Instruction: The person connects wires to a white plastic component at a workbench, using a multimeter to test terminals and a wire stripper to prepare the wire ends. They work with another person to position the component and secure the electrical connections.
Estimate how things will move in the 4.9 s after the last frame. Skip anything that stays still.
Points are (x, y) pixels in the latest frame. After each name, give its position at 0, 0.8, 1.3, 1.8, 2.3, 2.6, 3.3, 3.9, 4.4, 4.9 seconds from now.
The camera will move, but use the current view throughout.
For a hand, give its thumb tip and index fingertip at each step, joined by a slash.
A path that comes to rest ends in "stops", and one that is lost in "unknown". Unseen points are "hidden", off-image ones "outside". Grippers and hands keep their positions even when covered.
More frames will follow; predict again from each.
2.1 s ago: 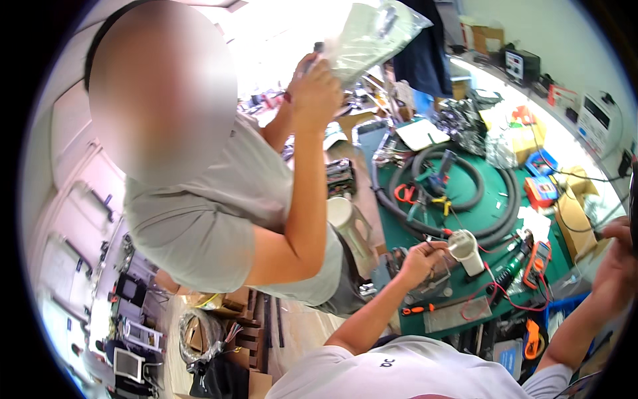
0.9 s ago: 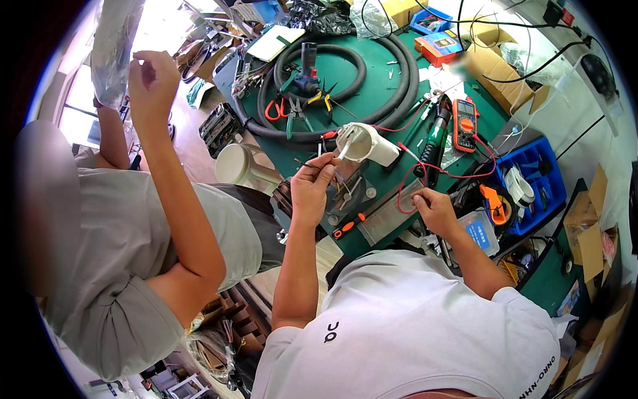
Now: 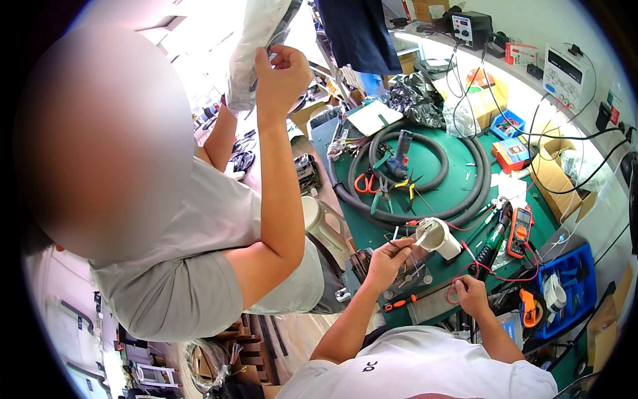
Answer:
left hand: (408, 250)/(412, 241) (409, 249)/(413, 241) (409, 250)/(412, 242) (406, 250)/(409, 243) (406, 249)/(407, 240) (407, 250)/(409, 241) (412, 252)/(416, 244) (406, 253)/(407, 242) (402, 255)/(402, 245) (401, 260)/(402, 251)
right hand: (458, 283)/(457, 284) (456, 284)/(454, 284) (456, 286)/(454, 286) (449, 280)/(454, 260) (435, 276)/(444, 245) (430, 274)/(440, 244) (442, 287)/(450, 270) (470, 283)/(470, 275) (475, 268)/(472, 261) (465, 264)/(462, 258)

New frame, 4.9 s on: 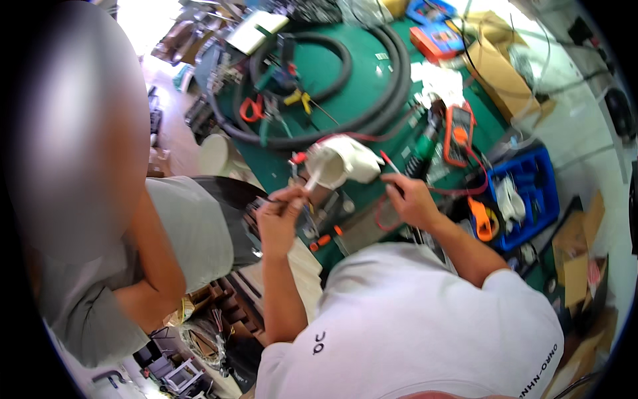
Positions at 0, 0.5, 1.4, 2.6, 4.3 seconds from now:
left hand: (303, 200)/(302, 188) (307, 194)/(307, 183) (297, 200)/(296, 190) (301, 195)/(299, 185) (310, 190)/(311, 178)
right hand: (391, 187)/(386, 179) (381, 179)/(376, 171) (423, 154)/(420, 145) (478, 85)/(491, 67) unknown

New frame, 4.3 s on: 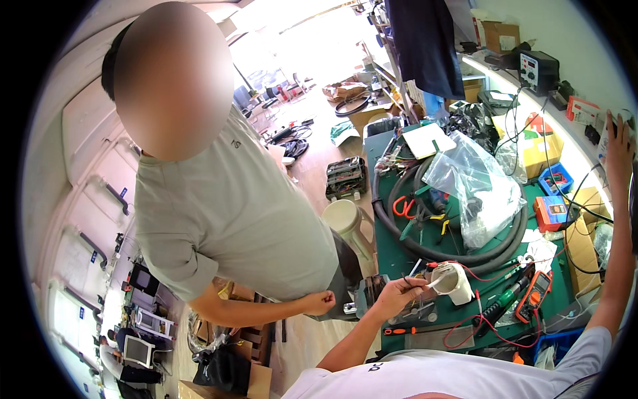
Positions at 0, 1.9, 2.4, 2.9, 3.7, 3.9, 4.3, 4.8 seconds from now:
red test lead with alligator clip: (484, 279) (484, 279) (484, 279) (484, 279) (478, 258) (479, 261) (480, 278) (480, 278)
left hand: (419, 289)/(424, 282) (400, 290)/(405, 281) (404, 287)/(408, 278) (413, 291)/(417, 281) (415, 298)/(420, 290) (414, 297)/(419, 289) (409, 291)/(412, 283) (404, 283)/(408, 275)

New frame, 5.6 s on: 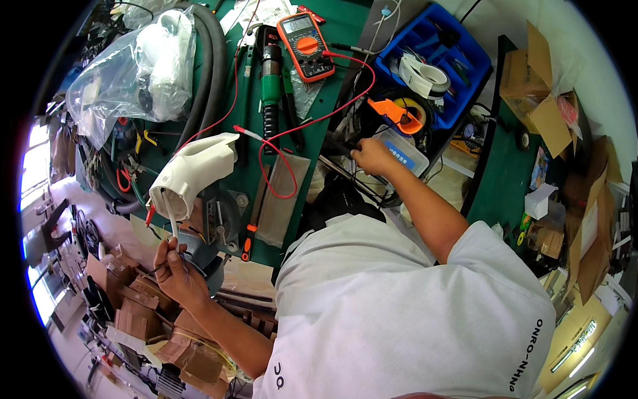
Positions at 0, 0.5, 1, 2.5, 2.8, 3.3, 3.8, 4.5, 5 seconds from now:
white plastic connector housing with wires: (193, 175) (192, 172) (189, 175) (193, 174) (192, 174) (191, 176) (191, 178) (184, 185) (176, 196)
left hand: (171, 252)/(163, 241) (175, 246)/(170, 235) (179, 241)/(173, 232) (184, 246)/(178, 238) (184, 247)/(178, 239) (183, 245)/(178, 237) (186, 244)/(180, 236) (181, 234)/(176, 224) (177, 235)/(170, 222)
right hand: (354, 152)/(361, 154) (368, 103)/(373, 95) (361, 57)/(380, 31) outside outside unknown

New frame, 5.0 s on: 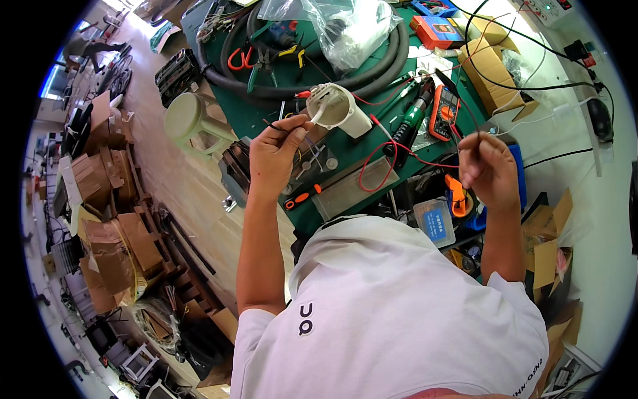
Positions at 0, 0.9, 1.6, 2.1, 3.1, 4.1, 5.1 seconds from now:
black test lead with alligator clip: (448, 83) (403, 134) (391, 126) (331, 134) (350, 118) (304, 113) (311, 111)
left hand: (301, 130)/(302, 118) (301, 136)/(303, 119) (297, 128)/(309, 123) (316, 132)/(319, 125) (315, 126)/(320, 119) (304, 114)/(307, 123) (312, 115)/(315, 119)
right hand: (486, 140)/(462, 138) (420, 156)/(402, 157) (404, 139)/(390, 142) (350, 140)/(349, 140) (357, 120)/(342, 120) (322, 132)/(327, 129) (324, 126)/(326, 128)

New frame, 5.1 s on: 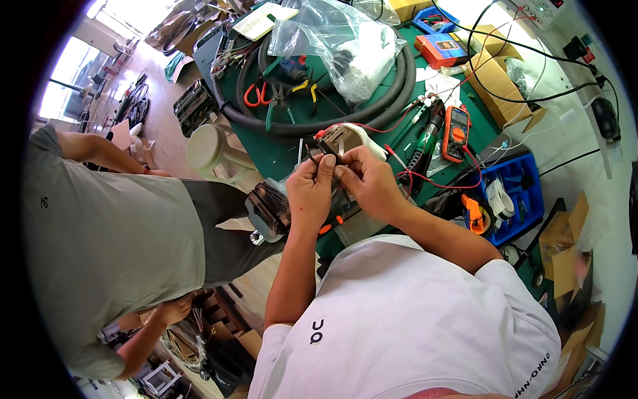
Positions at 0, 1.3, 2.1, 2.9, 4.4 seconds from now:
black test lead with alligator clip: (327, 151) (344, 153) (366, 148) (362, 152) (396, 145)
left hand: (328, 157)/(331, 159) (336, 158)/(339, 161) (331, 160)/(337, 160) (336, 164)/(340, 164) (327, 178)/(330, 180)
right hand: (339, 167)/(342, 168) (361, 165)/(365, 159) (375, 163)/(382, 158) (372, 169)/(377, 164) (401, 157)/(404, 155)

